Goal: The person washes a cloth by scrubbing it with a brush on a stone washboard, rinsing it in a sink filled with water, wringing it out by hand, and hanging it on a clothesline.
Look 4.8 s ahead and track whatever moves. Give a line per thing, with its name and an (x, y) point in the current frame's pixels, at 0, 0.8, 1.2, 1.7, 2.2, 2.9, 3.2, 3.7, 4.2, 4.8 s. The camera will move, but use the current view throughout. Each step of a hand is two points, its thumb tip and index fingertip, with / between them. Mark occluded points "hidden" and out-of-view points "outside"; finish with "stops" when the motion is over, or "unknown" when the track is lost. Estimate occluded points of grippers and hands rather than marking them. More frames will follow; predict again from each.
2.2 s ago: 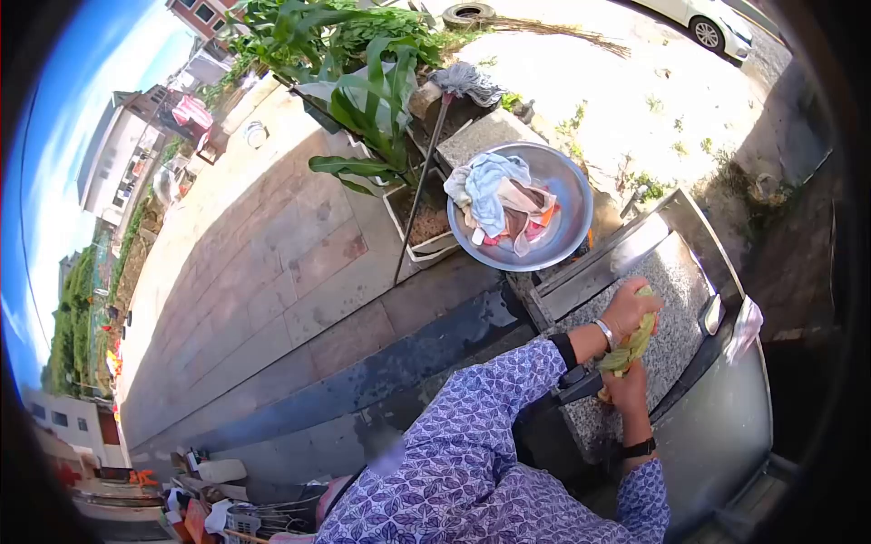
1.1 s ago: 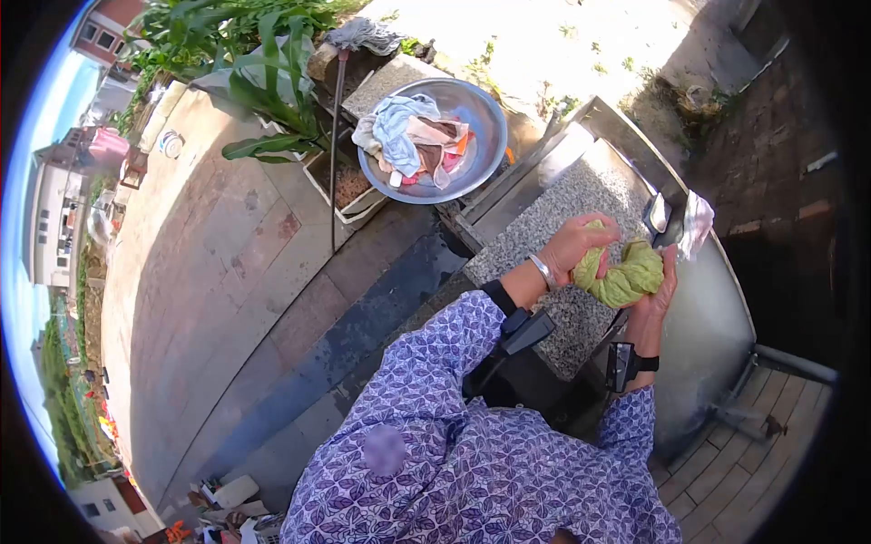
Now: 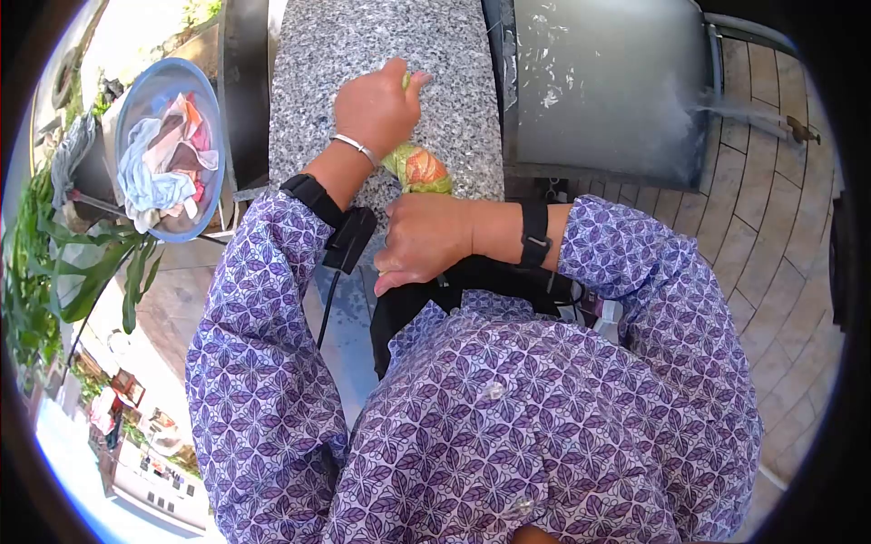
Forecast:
green floral cloth: (415, 166) (396, 151) (322, 154) (350, 241) (310, 279) (355, 235) (357, 236) (354, 237) (248, 332) (233, 533)
left hand: (425, 79)/(399, 83) (298, 21)/(317, 54) (123, 113)/(196, 121) (158, 247)/(204, 229) (204, 123)/(249, 148) (347, 132)/(334, 145) (362, 133)/(342, 150) (364, 131)/(346, 145) (178, 336)/(201, 334) (229, 541)/(232, 536)
right hand: (386, 293)/(413, 261) (439, 146)/(425, 123) (369, 173)/(371, 137) (471, 172)/(343, 87) (337, 466)/(345, 378) (347, 328)/(343, 319) (338, 323)/(332, 320) (333, 304)/(324, 304) (320, 375)/(318, 360) (226, 479)/(234, 461)

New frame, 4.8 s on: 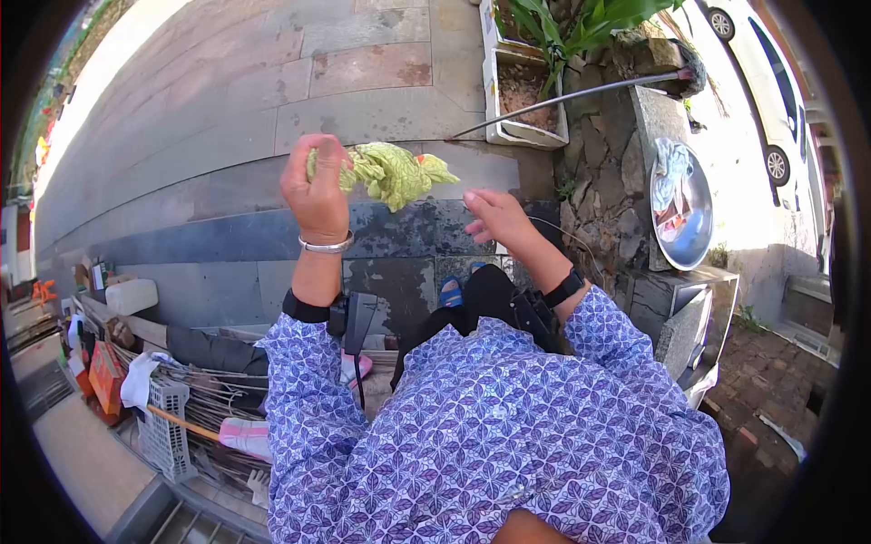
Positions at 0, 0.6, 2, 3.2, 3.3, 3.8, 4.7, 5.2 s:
green floral cloth: (385, 171) (348, 72) outside outside outside outside outside outside
left hand: (331, 135)/(337, 145) (304, 102)/(336, 109) outside outside outside outside outside outside
right hand: (466, 191)/(462, 199) (357, 58)/(340, 90) outside outside outside outside outside outside

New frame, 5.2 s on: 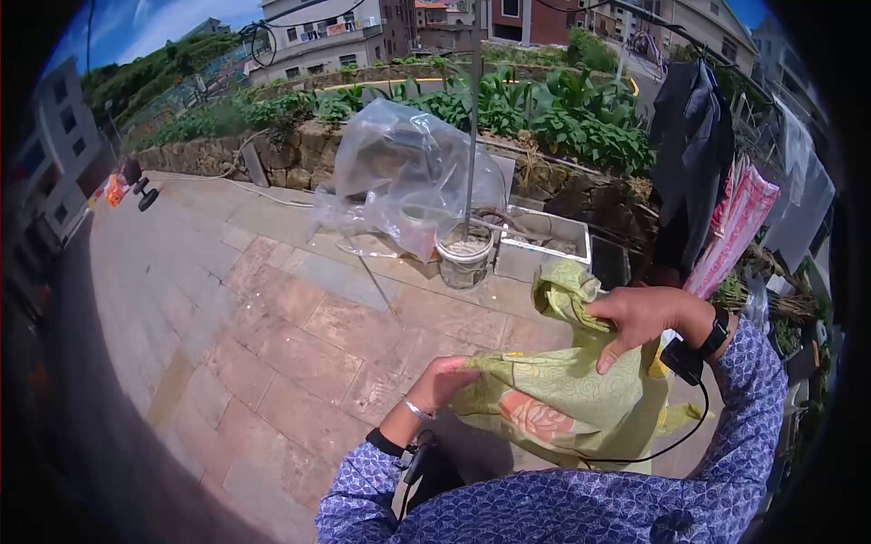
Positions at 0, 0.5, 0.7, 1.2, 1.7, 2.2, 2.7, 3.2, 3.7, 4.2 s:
green floral cloth: (578, 394) (456, 267) (425, 228) (351, 207) (296, 115) (313, 104) (368, 55) (359, 51) (399, 69) (368, 101)
left hand: (475, 378)/(483, 373) (322, 204)/(324, 194) (262, 189)/(271, 180) (169, 202)/(179, 194) (106, 105)/(109, 94) (127, 70)/(117, 52) (157, 21)/(167, 5) outside (173, 0)/outside (173, 13)/(185, 7)
right hand: (603, 368)/(589, 323) (506, 155)/(499, 152) (439, 114)/(431, 118) (359, 37)/(350, 45) outside unknown

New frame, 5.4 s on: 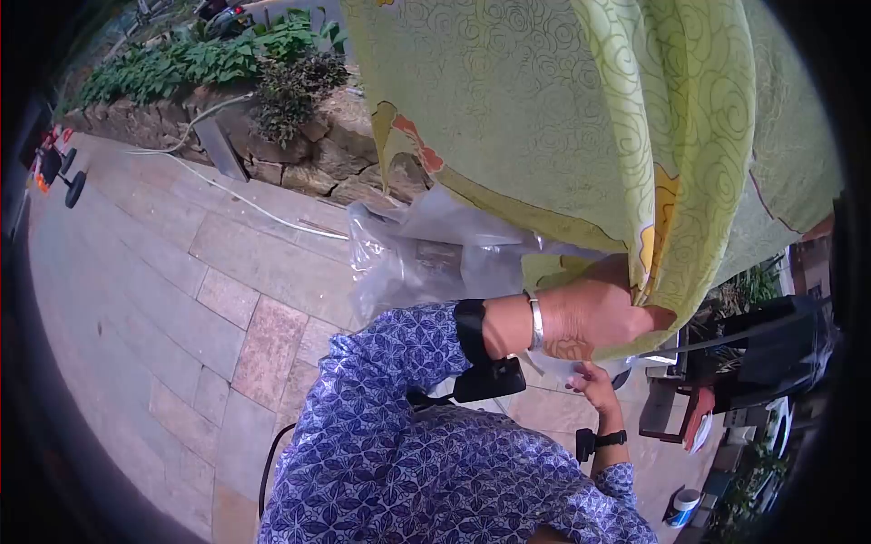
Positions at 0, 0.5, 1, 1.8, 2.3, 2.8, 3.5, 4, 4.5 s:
green floral cloth: (592, 136) (554, 147) (489, 125) (562, 174) hidden hidden hidden hidden hidden
left hand: (663, 312)/(670, 289) (427, 204)/(433, 202) (283, 202)/(289, 193) (392, 419)/(386, 417) (538, 472)/(532, 470) outside outside outside unknown
right hand: (578, 369)/(583, 349) (568, 379)/(564, 381) (484, 439)/(482, 439) outside outside outside outside outside unknown

